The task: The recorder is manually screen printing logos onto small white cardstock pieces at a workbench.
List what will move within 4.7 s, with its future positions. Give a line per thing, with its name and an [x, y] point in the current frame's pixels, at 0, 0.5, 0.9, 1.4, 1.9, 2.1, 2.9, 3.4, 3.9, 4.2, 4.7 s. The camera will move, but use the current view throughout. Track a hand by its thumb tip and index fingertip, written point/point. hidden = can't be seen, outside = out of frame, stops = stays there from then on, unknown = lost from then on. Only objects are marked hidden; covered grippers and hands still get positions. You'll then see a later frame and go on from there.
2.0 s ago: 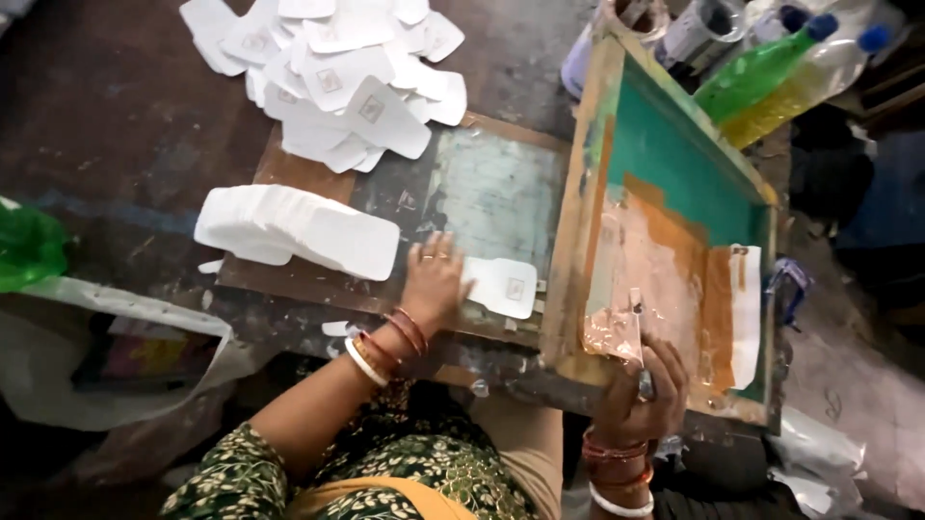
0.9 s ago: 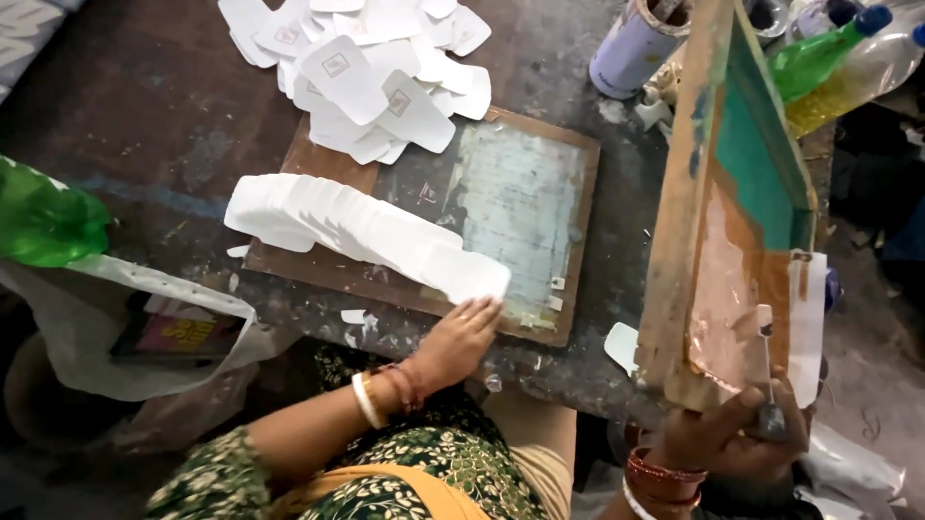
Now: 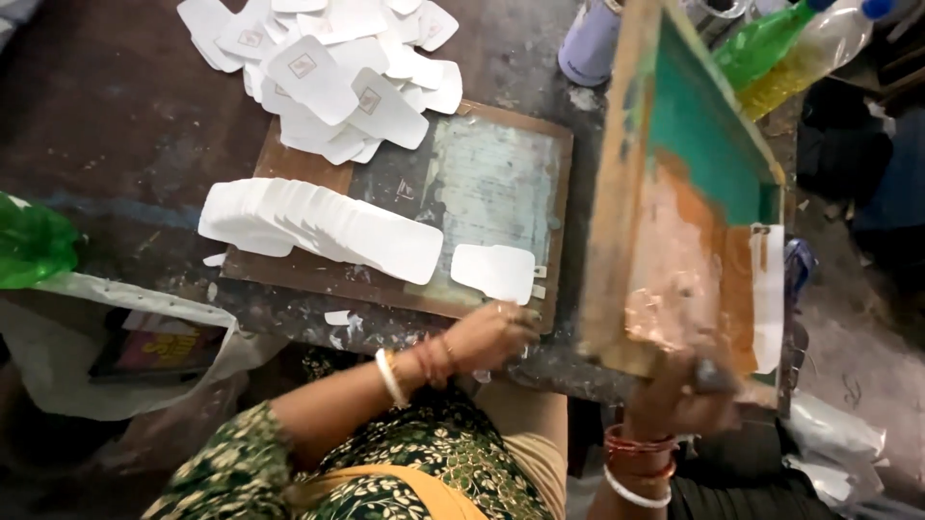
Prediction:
wooden screen printing frame with green mesh: [688, 202] [621, 244] [635, 227] [689, 214] [696, 201] [698, 204] [632, 231] [619, 247] [660, 212] [674, 223] [673, 208]
small ink-covered squeegee: [676, 325] [517, 237] [557, 316] [683, 336] [706, 333] [709, 334] [552, 317] [509, 293] [627, 322] [662, 336] [672, 331]
white cardstock piece: [493, 272] [493, 272] [493, 272] [467, 173] [355, 118] stops
white cardstock piece: [397, 246] [397, 246] [397, 246] [397, 246] [411, 250] [468, 257] [464, 267] [464, 267] [489, 274] [439, 165] [302, 49]
left hand: [512, 337]/[527, 335] [468, 345]/[444, 329] [493, 360]/[475, 339] [441, 192]/[431, 186] [445, 286]/[445, 282] [493, 295]/[505, 281] [494, 358]/[479, 342] [472, 352]/[445, 337] [478, 261]/[470, 241] [420, 172]/[413, 168] [420, 277]/[417, 268]
right hand: [687, 347]/[697, 341] [523, 264]/[519, 253] [557, 331]/[566, 319] [686, 357]/[704, 349] [704, 363]/[722, 361] [713, 368]/[732, 361] [567, 321]/[571, 306] [515, 324]/[509, 308] [644, 347]/[657, 337] [671, 364]/[688, 357] [684, 358]/[698, 353]

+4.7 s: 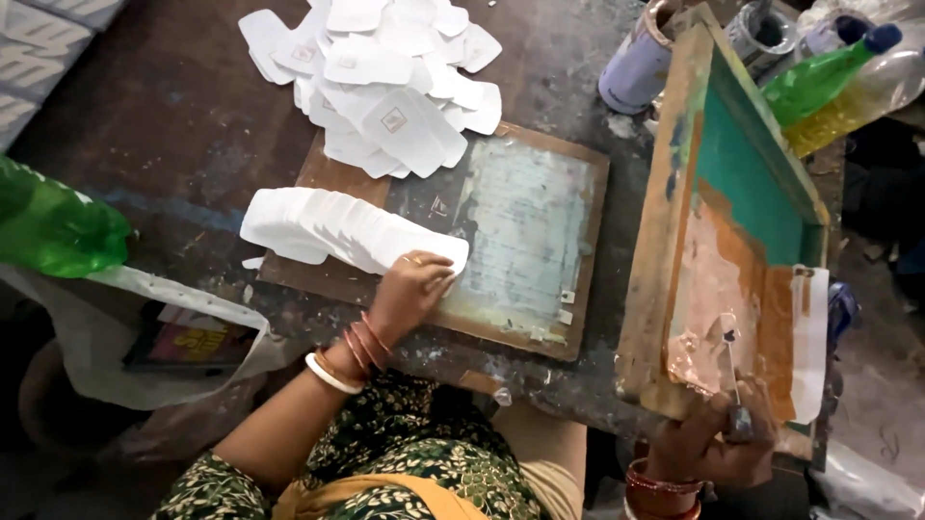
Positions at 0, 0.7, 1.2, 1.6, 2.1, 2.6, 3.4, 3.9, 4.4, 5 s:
wooden screen printing frame with green mesh: [726, 238] [759, 234] [675, 263] [658, 268] [721, 247] [730, 239] [761, 247] [681, 265] [659, 269] [702, 252]
small ink-covered squeegee: [717, 364] [760, 371] [568, 323] [539, 312] [690, 360] [723, 371] [758, 375] [587, 341] [537, 308] [659, 356]
white cardstock piece: [426, 250] [525, 282] [495, 278] [495, 278] [530, 297] [426, 83] [432, 89] stops
white cardstock piece: hidden [424, 254] [424, 254] [424, 254] [424, 254] [420, 259] [518, 286] [494, 279] [494, 279] [525, 298]
left hand: [456, 288]/[455, 278] [543, 329]/[554, 324] [512, 355]/[501, 355] [498, 364]/[471, 343] [519, 287]/[512, 270] [446, 256]/[440, 239] [540, 329]/[554, 321] [514, 364]/[502, 360] [492, 362]/[467, 348] [503, 272]/[501, 258]
right hand: [729, 394]/[744, 389] [764, 410]/[784, 408] [578, 345]/[584, 333] [542, 343]/[530, 321] [699, 388]/[719, 379] [732, 402]/[751, 396] [768, 411]/[785, 405] [592, 354]/[601, 343] [545, 331]/[535, 314] [669, 380]/[685, 375]

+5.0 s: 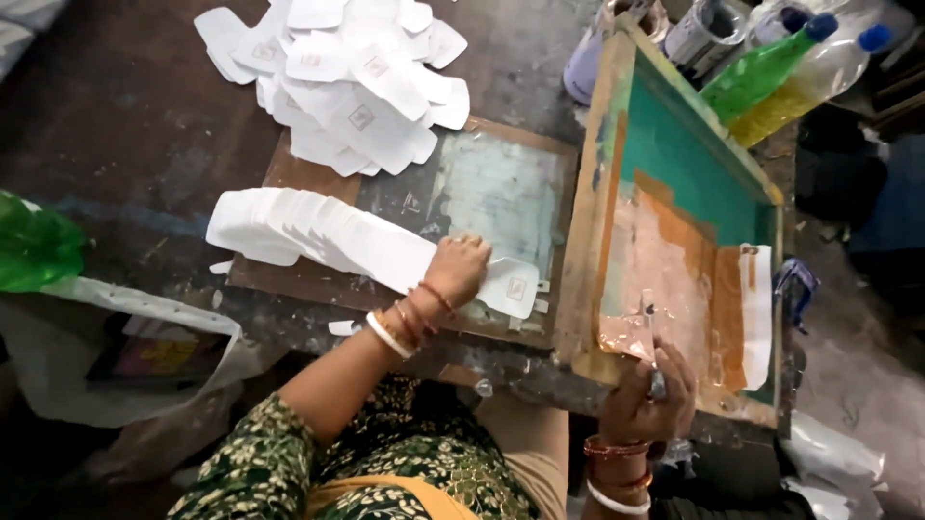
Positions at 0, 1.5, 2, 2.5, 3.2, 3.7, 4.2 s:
wooden screen printing frame with green mesh: [673, 231] [696, 219] [635, 257] [649, 242] [700, 231] [708, 218] [715, 223]
small ink-covered squeegee: [636, 335] [661, 331] [535, 237] [561, 320] [696, 347] [713, 340] [716, 340]
white cardstock piece: [504, 286] [375, 49] stops
white cardstock piece: [396, 256] [396, 256] [396, 256] [396, 256] [396, 79] [364, 107] [364, 107]
white cardstock piece: hidden [397, 248] [397, 248] [397, 248] [397, 248] [462, 274] [500, 275]
left hand: [482, 261]/[479, 248] [522, 341]/[536, 335] [475, 354]/[452, 338] [498, 359]/[486, 340] [420, 232]/[413, 212] [487, 306]/[491, 297] [521, 316]/[535, 304]
right hand: [646, 357]/[662, 351] [673, 351]/[684, 344] [533, 259]/[531, 245] [560, 334]/[565, 322] [703, 376]/[719, 366] [718, 378]/[733, 370] [728, 374]/[745, 367]

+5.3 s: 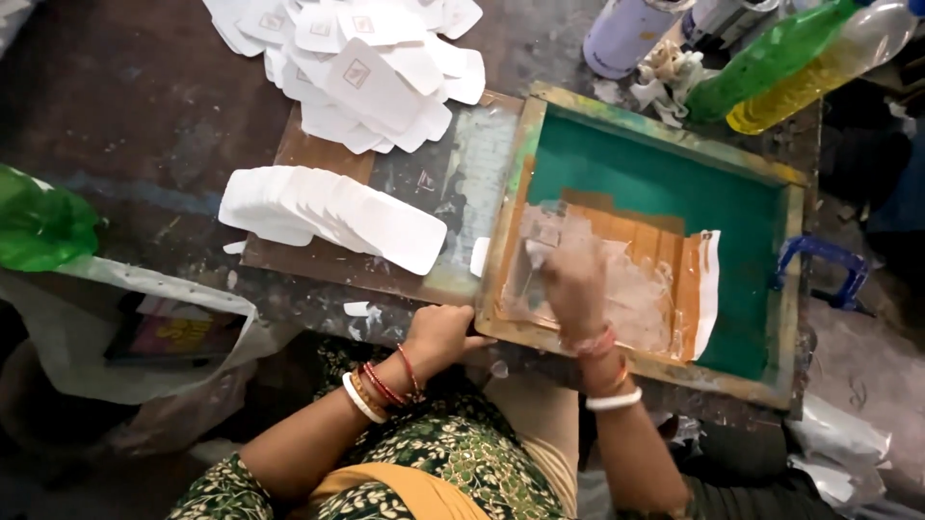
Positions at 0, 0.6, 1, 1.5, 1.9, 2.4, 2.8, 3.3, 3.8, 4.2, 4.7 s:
wooden screen printing frame with green mesh: [646, 246] [698, 220] [706, 232] [721, 228] [733, 211] [716, 209] [646, 243] [654, 251] [691, 235] [697, 226] [713, 224]
small ink-covered squeegee: [541, 251] [667, 325] [667, 332] [701, 333] [734, 344] [702, 329] [537, 271] [546, 313] [647, 330] [687, 324] [709, 335]
white cardstock piece: [480, 257] [511, 273] [433, 107] hidden hidden hidden hidden hidden hidden hidden hidden
white cardstock piece: [402, 234] [402, 234] [402, 234] [439, 250] [521, 254] [490, 266] [490, 266] [490, 266] [520, 286] [494, 231] [309, 78]
left hand: [491, 343]/[462, 329] [504, 269]/[491, 248] [412, 157]/[410, 159] [459, 281]/[457, 275] [534, 296]/[546, 282] [539, 346]/[548, 334] [490, 344]/[463, 330] [501, 354]/[483, 340] [482, 262]/[481, 256] [457, 217]/[453, 210] [426, 270]/[423, 261]
right hand: [544, 268]/[537, 256] [681, 349]/[695, 344] [687, 361]/[698, 354] [712, 370]/[729, 360] [744, 376]/[760, 372] [715, 357]/[727, 348] [541, 281]/[546, 276] [553, 336]/[555, 317] [667, 350]/[678, 345] [697, 358]/[713, 353] [711, 367]/[713, 363]

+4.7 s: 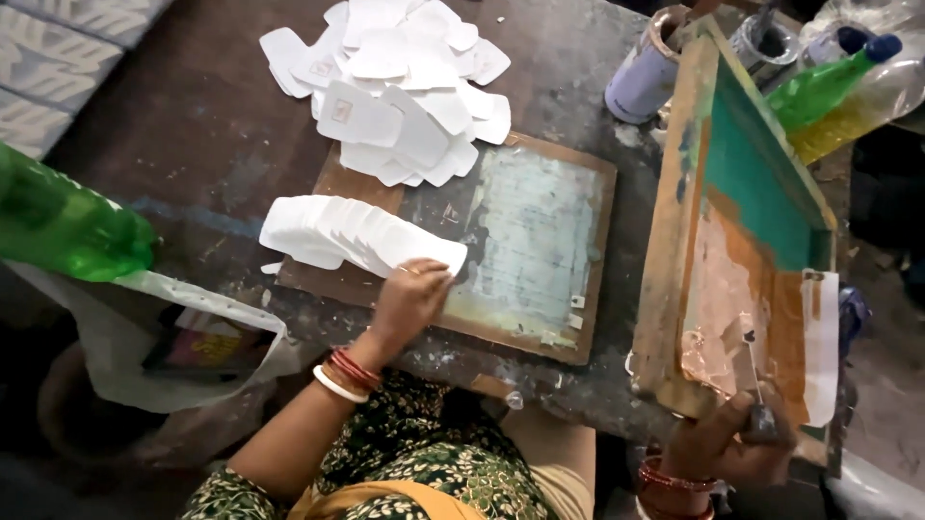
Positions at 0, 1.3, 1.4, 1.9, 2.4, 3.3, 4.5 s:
wooden screen printing frame with green mesh: [740, 253] [668, 279] [666, 280] [700, 271] [778, 262] [770, 247] [671, 282]
small ink-covered squeegee: [737, 364] [570, 298] [566, 274] [595, 339] [755, 374] [758, 354] [569, 264]
white cardstock piece: [425, 253] [506, 278] [506, 278] [506, 278] [541, 256] hidden hidden
white cardstock piece: hidden [422, 250] [422, 250] [422, 250] [422, 250] [512, 270] [502, 280]
left hand: [455, 288]/[453, 280] [511, 363]/[487, 343] [507, 366]/[482, 345] [539, 373]/[529, 353] [495, 228]/[493, 226] [527, 310]/[544, 295] [507, 364]/[483, 341]
right hand: [739, 396]/[743, 394] [566, 300]/[568, 290] [563, 286]/[561, 274] [595, 358]/[597, 341] [761, 406]/[774, 400] [763, 394]/[767, 393] [570, 280]/[573, 272]

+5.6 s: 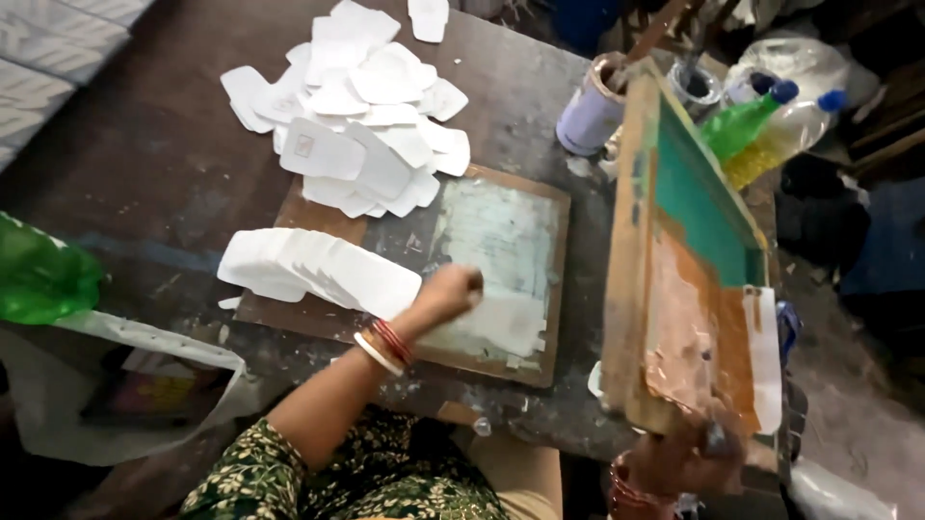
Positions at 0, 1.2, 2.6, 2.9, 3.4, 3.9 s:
wooden screen printing frame with green mesh: [687, 260] [706, 276] [660, 271] [682, 266] [686, 264] [690, 275]
small ink-covered squeegee: [694, 378] [720, 393] [625, 376] [677, 385] [695, 379] [696, 385]
white cardstock piece: [503, 321] [379, 141] stops
white cardstock piece: [380, 283] [495, 324] [494, 318] [496, 325] [459, 172] hidden
left hand: [472, 283]/[471, 281] [514, 366]/[529, 356] [503, 381]/[513, 365] [477, 310]/[469, 293] [424, 193]/[424, 191] [392, 309]/[391, 300]
right hand: [700, 411]/[711, 409] [727, 430]/[739, 426] [632, 392]/[639, 387] [691, 415]/[706, 413] [702, 416]/[708, 421] [704, 428]/[713, 424]

